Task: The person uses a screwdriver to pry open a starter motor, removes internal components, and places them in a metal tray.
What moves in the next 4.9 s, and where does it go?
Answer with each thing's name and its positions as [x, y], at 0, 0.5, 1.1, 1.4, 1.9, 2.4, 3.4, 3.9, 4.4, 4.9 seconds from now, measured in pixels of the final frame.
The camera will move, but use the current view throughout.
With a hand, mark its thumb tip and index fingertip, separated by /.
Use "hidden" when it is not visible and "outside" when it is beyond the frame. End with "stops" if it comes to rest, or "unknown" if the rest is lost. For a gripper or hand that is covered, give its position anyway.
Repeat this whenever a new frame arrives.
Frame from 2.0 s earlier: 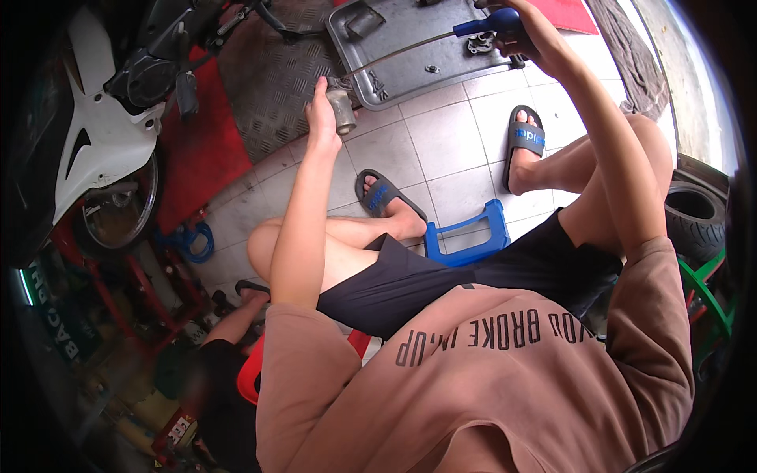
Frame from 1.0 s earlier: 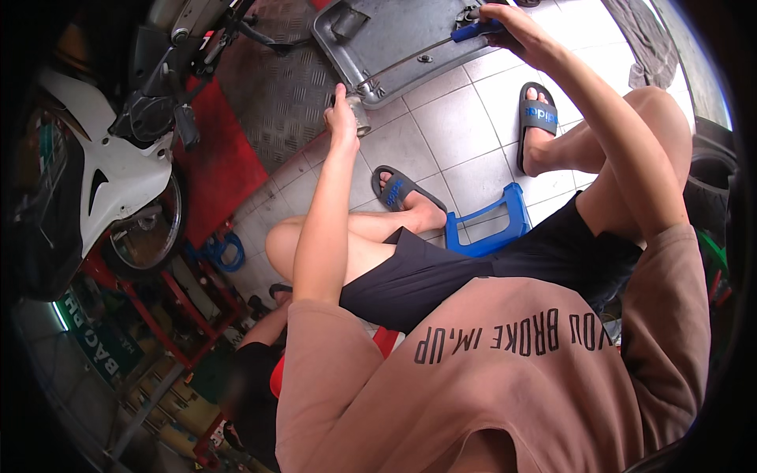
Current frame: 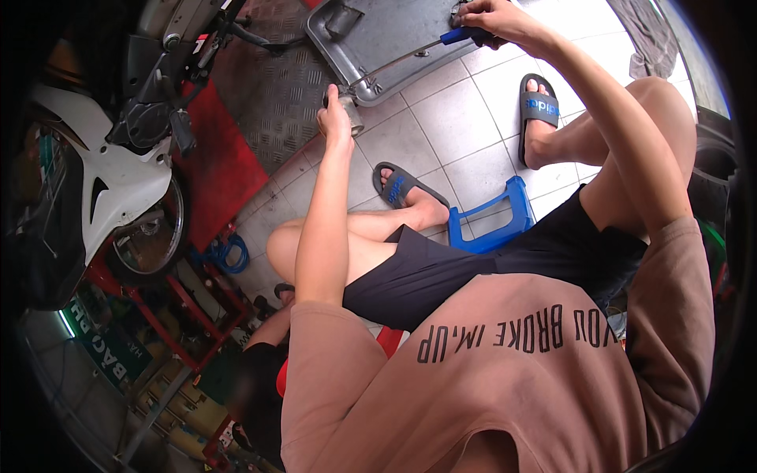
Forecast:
blue-handled screwdriver: [444, 39] [437, 40] [415, 6] [428, 26] [351, 65] [394, 58] outside outside stops
cylindrical metal starter motor: [351, 114] [355, 113] [349, 113] [338, 106] [343, 107] [306, 111] [281, 102] [297, 86] stops
left hand: [329, 87]/[344, 99] [339, 83]/[349, 101] [329, 84]/[347, 100] [312, 78]/[331, 84] [305, 81]/[332, 79] [270, 94]/[299, 91] [231, 84]/[269, 75] [251, 70]/[290, 62] stops
right hand: [462, 24]/[462, 28] [457, 24]/[456, 22] outside outside [337, 81]/[334, 64] [397, 63]/[400, 54] outside unknown

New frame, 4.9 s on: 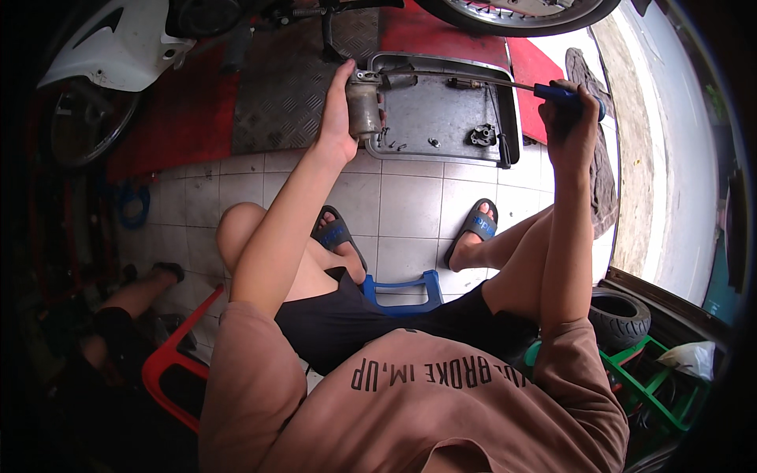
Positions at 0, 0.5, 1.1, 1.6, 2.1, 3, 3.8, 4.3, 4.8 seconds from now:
blue-handled screwdriver: [536, 90] [534, 89] [532, 94] [508, 97] [500, 116] [499, 105] [491, 103] [494, 105] [493, 118]
cylindrical metal starter motor: [364, 105] [364, 105] [363, 114] [355, 118] [359, 126] [359, 133] [354, 132] [358, 136] [358, 139]
left hand: [349, 61]/[374, 82] [348, 62]/[373, 84] [368, 70]/[374, 93] [363, 76]/[362, 97] [362, 89]/[369, 112] [365, 94]/[375, 118] [364, 93]/[373, 117] [360, 97]/[369, 122] [362, 103]/[370, 125]
right hand: [582, 86]/[554, 81] [581, 88]/[554, 82] [570, 91]/[558, 88] [547, 87]/[542, 111] [523, 126]/[529, 116] [550, 98]/[536, 94] [551, 99]/[532, 97] [539, 97]/[527, 102] [538, 100]/[520, 102]

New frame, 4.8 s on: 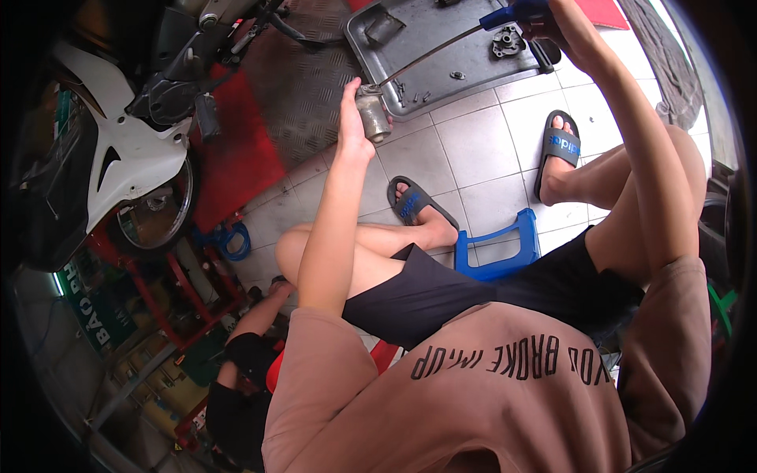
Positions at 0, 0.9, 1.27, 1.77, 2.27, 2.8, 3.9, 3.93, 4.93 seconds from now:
blue-handled screwdriver: [483, 24] [474, 22] [474, 15] [474, 20] [477, 21] [475, 37] [498, 79] [498, 79] [486, 38]
cylindrical metal starter motor: [373, 114] [371, 113] [373, 111] [371, 112] [372, 114] [373, 116] [381, 123] [382, 123] [416, 120]
right hand: outside outside outside outside outside outside/[500, 10] [508, 80]/[508, 68] [508, 81]/[508, 68] [459, 87]/[485, 72]

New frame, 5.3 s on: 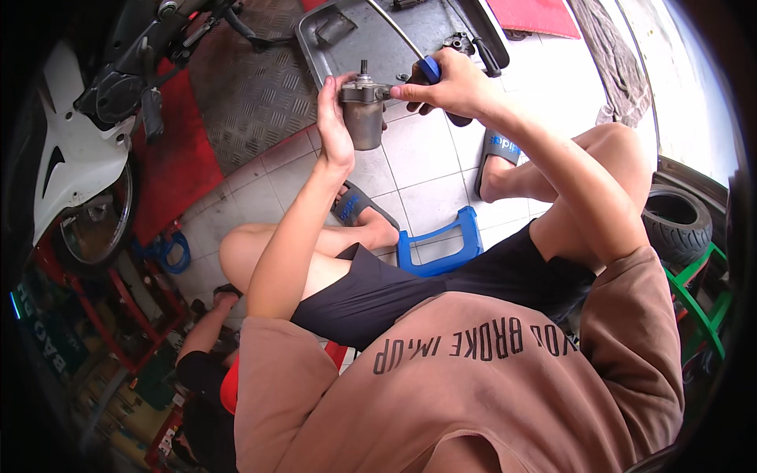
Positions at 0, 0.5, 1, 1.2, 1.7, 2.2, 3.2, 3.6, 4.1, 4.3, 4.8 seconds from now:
blue-handled screwdriver: [425, 61] [417, 56] [411, 53] [411, 54] [408, 51] [401, 54] [497, 37] [465, 16] stops
cylindrical metal starter motor: [363, 111] [358, 96] [352, 92] [354, 93] [342, 88] [347, 92] [337, 98] [346, 84] [397, 137] [414, 164] [415, 10]
small oval terminal cover: [383, 92] hidden hidden hidden hidden hidden hidden hidden [393, 105] [413, 121] outside
left hand: [322, 80]/[362, 75] [340, 81]/[328, 60] [344, 82]/[329, 61] [341, 83]/[335, 62] [335, 82]/[318, 61] [341, 84]/[322, 62] [290, 72]/[337, 75] [294, 54]/[359, 58] [306, 74]/[404, 73] [318, 95]/[382, 83] outside
right hand: [391, 100]/[416, 94] [382, 75]/[378, 85] [381, 77]/[380, 87] [383, 79]/[382, 89] [372, 79]/[376, 86] [368, 87]/[374, 93] [499, 54]/[509, 49] [434, 28]/[432, 29] [458, 63]/[361, 82] [495, 83]/[365, 122] outside

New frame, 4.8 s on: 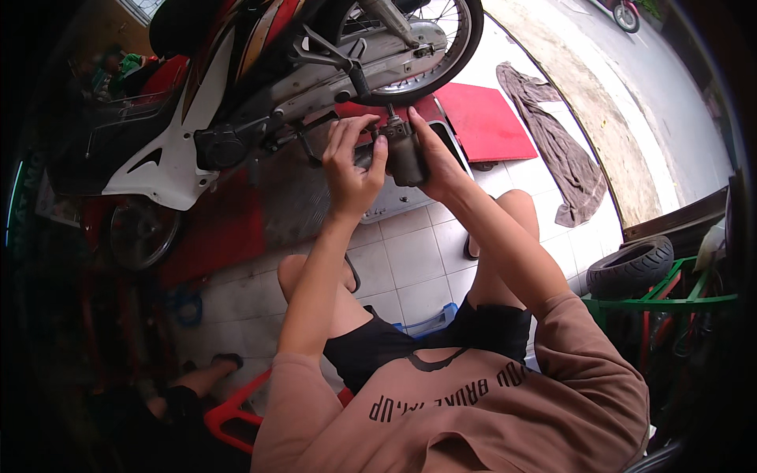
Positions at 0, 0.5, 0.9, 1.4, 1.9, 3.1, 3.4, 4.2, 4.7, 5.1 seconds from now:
right hand: [415, 110]/[385, 128] [389, 114]/[387, 139] [391, 119]/[388, 141] [399, 117]/[388, 138] stops

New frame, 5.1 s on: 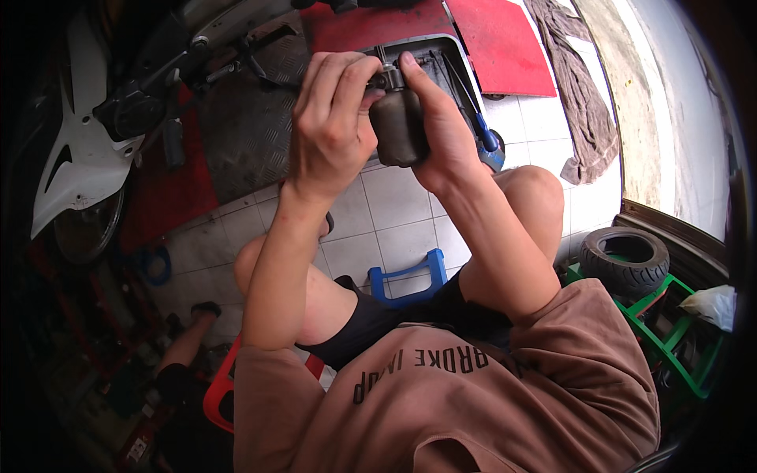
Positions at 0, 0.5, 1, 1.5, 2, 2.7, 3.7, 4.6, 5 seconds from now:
cylindrical metal starter motor: [399, 119] [397, 118] [395, 114] [401, 110] [405, 109] [408, 107] [459, 86] [512, 72] [520, 77]
small oval terminal cover: [378, 80] [378, 77] [338, 61] [324, 56] [339, 77] [333, 81] [342, 67] [349, 93] [360, 134]
left hand: [364, 83]/[375, 66] [365, 78]/[377, 63] [339, 64]/[339, 48] [305, 51]/[336, 43] [318, 58]/[349, 53] [319, 71]/[345, 59] [339, 72]/[342, 56] [352, 98]/[353, 91] [367, 139]/[363, 133]
right hand: [409, 56]/[378, 80] [413, 56]/[380, 76] [413, 56]/[380, 77] [421, 56]/[383, 72] [427, 56]/[385, 73] [432, 56]/[394, 70] [492, 52]/[447, 46] [548, 47]/[502, 34] [562, 50]/[516, 31]

